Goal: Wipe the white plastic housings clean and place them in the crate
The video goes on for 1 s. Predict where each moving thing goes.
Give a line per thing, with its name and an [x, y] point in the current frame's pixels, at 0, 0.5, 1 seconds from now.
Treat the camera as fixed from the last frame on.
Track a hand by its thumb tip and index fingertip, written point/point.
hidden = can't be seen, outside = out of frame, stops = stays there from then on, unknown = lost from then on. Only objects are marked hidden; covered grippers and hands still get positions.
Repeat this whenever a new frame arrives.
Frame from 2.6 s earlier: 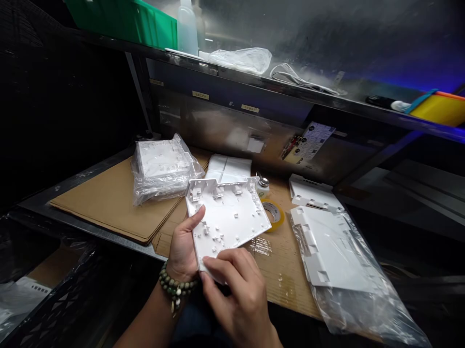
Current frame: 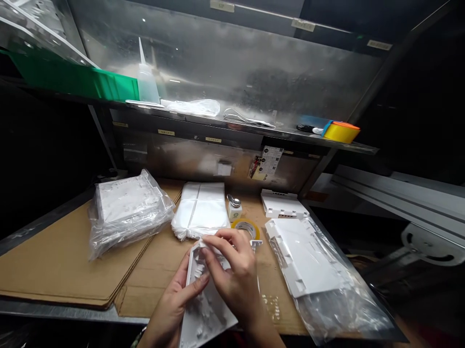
white plastic housing: [206, 302] [222, 295] [233, 290]
small white wiping pad: [206, 245] [246, 233] [247, 235]
right hand: [212, 248]/[206, 238] [243, 229]/[247, 223] [283, 290]/[270, 290]

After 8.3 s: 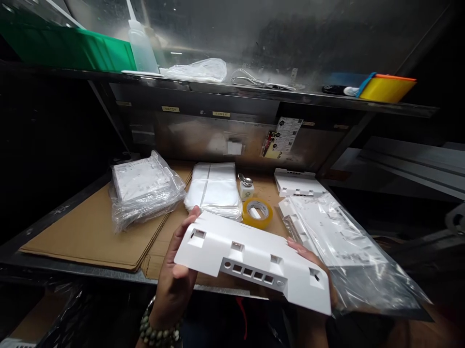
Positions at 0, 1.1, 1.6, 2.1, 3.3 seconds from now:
white plastic housing: [251, 259] hidden [181, 234] hidden [162, 240]
small white wiping pad: [255, 213] hidden [262, 209] [263, 211] [252, 182]
right hand: [295, 268]/[294, 252] [260, 213]/[258, 207] [260, 202]/[263, 202] [261, 212]/[261, 205] [245, 184]/[249, 180]

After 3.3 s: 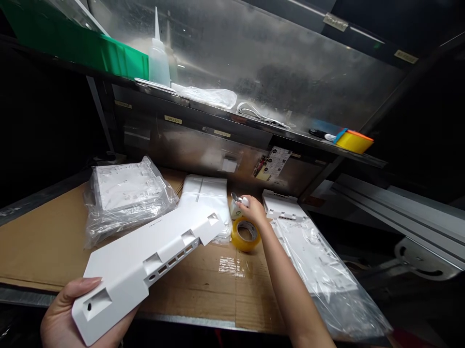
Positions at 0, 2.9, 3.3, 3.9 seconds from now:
white plastic housing: [149, 261] hidden hidden [166, 273]
small white wiping pad: [244, 201] [261, 264] [261, 264] [283, 255]
right hand: [237, 202]/[241, 199] [246, 259]/[250, 256] [246, 260]/[250, 257] [274, 259]/[273, 250]

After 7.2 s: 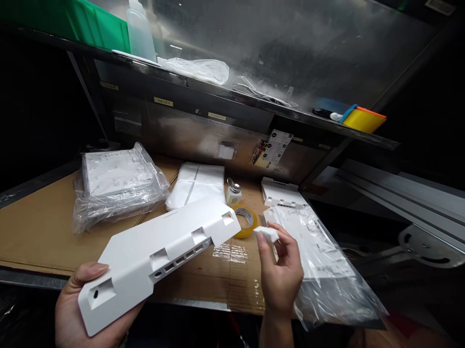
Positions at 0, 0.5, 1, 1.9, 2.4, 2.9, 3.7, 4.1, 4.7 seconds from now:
white plastic housing: hidden hidden [164, 252] [166, 254] [165, 253] [164, 251] [170, 238] [176, 251] [195, 247]
small white wiping pad: [267, 234] [246, 243] [227, 248] [229, 246] [278, 243] [243, 235] [268, 255] [267, 240] [294, 235]
right hand: [258, 240]/[267, 231] [241, 267]/[245, 250] [232, 252]/[236, 240] [237, 250]/[239, 239] [277, 246]/[282, 239] [237, 243]/[241, 233] [273, 254]/[272, 250] [266, 238]/[282, 226] [291, 238]/[292, 230]

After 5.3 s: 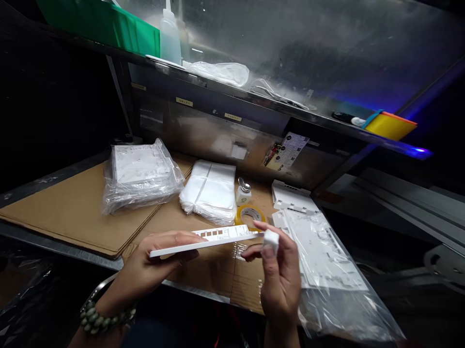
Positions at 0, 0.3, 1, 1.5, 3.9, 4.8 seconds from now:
white plastic housing: [207, 242] [211, 224] [207, 230] [205, 229] [169, 249] [187, 246]
small white wiping pad: [270, 241] [267, 243] [190, 277] [184, 282] [245, 211] [210, 208]
left hand: [196, 255]/[201, 241] [158, 232]/[174, 203] [192, 217]/[188, 198] [186, 217]/[192, 202] [123, 252]/[143, 234] [185, 233]/[175, 205]
right hand: [268, 246]/[265, 228] [268, 248]/[263, 234] [191, 282]/[185, 264] [192, 284]/[182, 275] [245, 214]/[240, 206] [212, 216]/[207, 202]

